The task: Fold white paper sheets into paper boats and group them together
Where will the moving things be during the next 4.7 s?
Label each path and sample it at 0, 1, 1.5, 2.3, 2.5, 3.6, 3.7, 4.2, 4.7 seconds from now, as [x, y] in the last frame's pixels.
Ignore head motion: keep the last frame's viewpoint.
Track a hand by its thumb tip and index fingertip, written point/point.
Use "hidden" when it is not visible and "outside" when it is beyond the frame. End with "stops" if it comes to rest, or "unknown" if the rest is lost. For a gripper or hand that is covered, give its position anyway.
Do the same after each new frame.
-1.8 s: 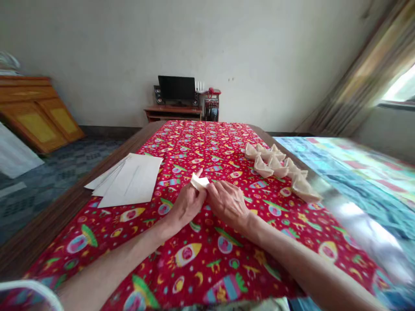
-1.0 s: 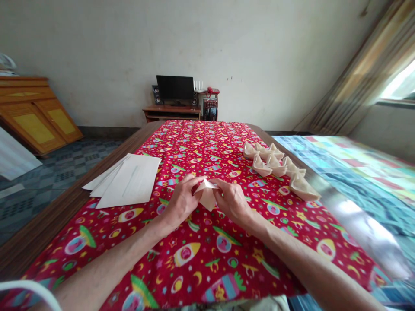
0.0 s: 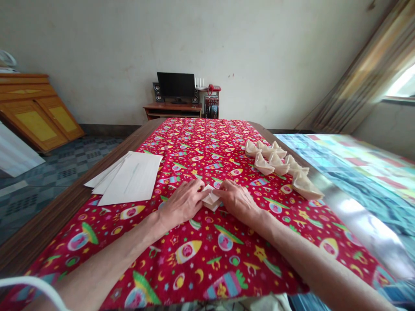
left hand: [205, 199]/[210, 194] [202, 201]/[205, 201] [200, 199]/[204, 201] [202, 203]/[204, 202] [204, 201]/[204, 203] [204, 194]/[202, 196] [207, 196]/[208, 196] [196, 205]/[216, 197] [197, 206]/[210, 202]
right hand: [218, 195]/[216, 196] [220, 200]/[218, 202] [224, 197]/[225, 200] [225, 200]/[224, 201] [224, 199]/[224, 200] [221, 194]/[225, 197] [221, 195]/[225, 198] [218, 203]/[217, 205] [225, 204]/[224, 205]

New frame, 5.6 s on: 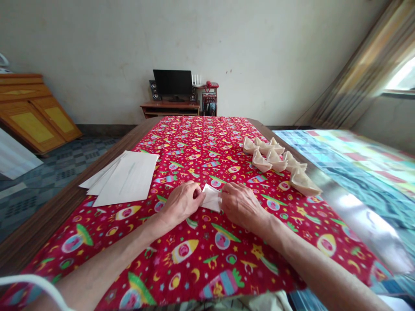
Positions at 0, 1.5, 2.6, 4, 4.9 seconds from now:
folded white paper boat: [211, 198] [209, 195] [208, 195] [204, 191] [204, 191]
left hand: [203, 192]/[199, 198] [204, 198]/[207, 198] [204, 197]/[205, 198] [198, 192]/[197, 196] [196, 191]/[191, 194]
right hand: [222, 200]/[224, 203] [217, 194]/[214, 194] [220, 205]/[205, 209] [212, 189]/[214, 194] [211, 188]/[217, 191]

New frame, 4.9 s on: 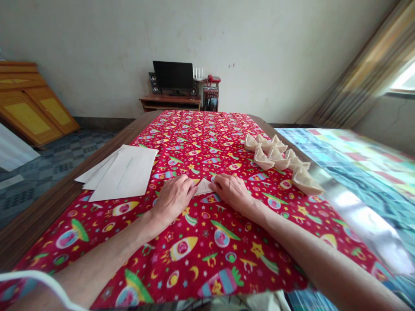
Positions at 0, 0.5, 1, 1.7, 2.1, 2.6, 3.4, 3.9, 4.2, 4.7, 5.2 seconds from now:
left hand: [196, 188]/[191, 191] [204, 202]/[212, 187] [203, 204]/[212, 188] [202, 207]/[212, 189] [193, 198]/[200, 192] [200, 191]/[203, 183] [205, 184]/[202, 164] [198, 185]/[200, 182] [200, 195]/[203, 196] [201, 197]/[203, 198] [198, 190]/[195, 195]
right hand: [211, 185]/[217, 188] [213, 183]/[217, 186] [211, 183]/[216, 186] [218, 200]/[207, 191] [219, 198]/[210, 196] [211, 191]/[213, 193] [209, 185]/[211, 189] [213, 188]/[209, 188] [215, 194]/[210, 190] [215, 197]/[215, 200] [214, 190]/[216, 193]

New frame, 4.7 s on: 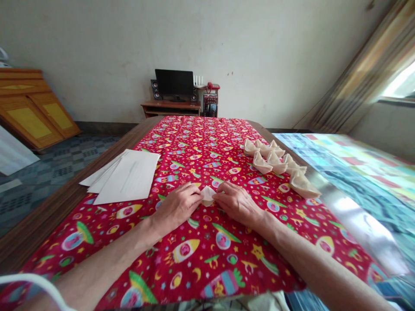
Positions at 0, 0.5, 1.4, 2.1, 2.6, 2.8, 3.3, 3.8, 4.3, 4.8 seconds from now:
folded white paper boat: [207, 195] [207, 196] [206, 196] [207, 195] [204, 188] [200, 187] [210, 195] [210, 198] stops
left hand: [202, 200]/[204, 202] [200, 194]/[197, 198] [201, 195]/[193, 198] [202, 197]/[193, 198] [197, 189]/[195, 194] [193, 187]/[194, 189] [205, 192]/[204, 192] [205, 201]/[204, 204] [202, 197]/[200, 200] [208, 195]/[199, 200]
right hand: [216, 200]/[216, 203] [215, 194]/[217, 196] [213, 196]/[219, 194] [217, 194]/[219, 195] [210, 205]/[210, 207] [215, 188]/[215, 188] [215, 191]/[212, 190] [219, 203]/[218, 204] [216, 196]/[218, 197] [211, 197]/[220, 197]

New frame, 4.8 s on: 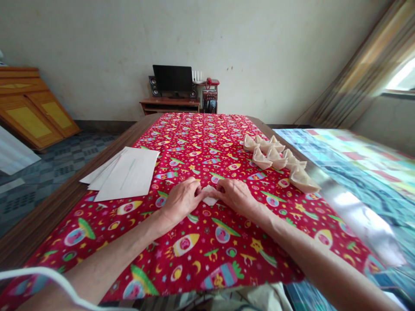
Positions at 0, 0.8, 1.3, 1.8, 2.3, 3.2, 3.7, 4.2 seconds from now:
folded white paper boat: [209, 195] [209, 195] [212, 197] [212, 190] [211, 178] [215, 185] [211, 185] [210, 187]
left hand: [207, 191]/[198, 196] [203, 186]/[201, 188] [209, 189]/[208, 188] [207, 180]/[206, 184] [194, 173]/[193, 176] [195, 197]/[217, 187] [190, 203]/[214, 188] [185, 200]/[203, 191]
right hand: [211, 193]/[219, 193] [218, 194]/[220, 196] [217, 193]/[218, 196] [218, 185]/[222, 190] [230, 175]/[232, 180] [227, 182]/[228, 183] [216, 201]/[209, 186] [224, 199]/[217, 190]

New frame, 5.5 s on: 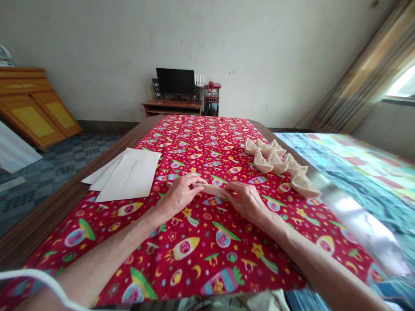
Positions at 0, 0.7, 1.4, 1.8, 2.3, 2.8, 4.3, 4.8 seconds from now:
folded white paper boat: [211, 190] [207, 191] [212, 199] [214, 200] [217, 202] [215, 200] [305, 181] [301, 184]
left hand: [204, 187]/[207, 184] [206, 188]/[210, 186] [211, 193]/[214, 191] [213, 196]/[216, 193] [217, 196]/[217, 203] [217, 191]/[216, 200] [216, 202]/[215, 203] [215, 202]/[214, 203]
right hand: [224, 192]/[224, 194] [213, 201]/[217, 202] [216, 194]/[215, 198] [222, 197]/[227, 205] [221, 197]/[228, 206] [218, 197]/[215, 199] [314, 177]/[309, 179] [306, 180]/[303, 184]

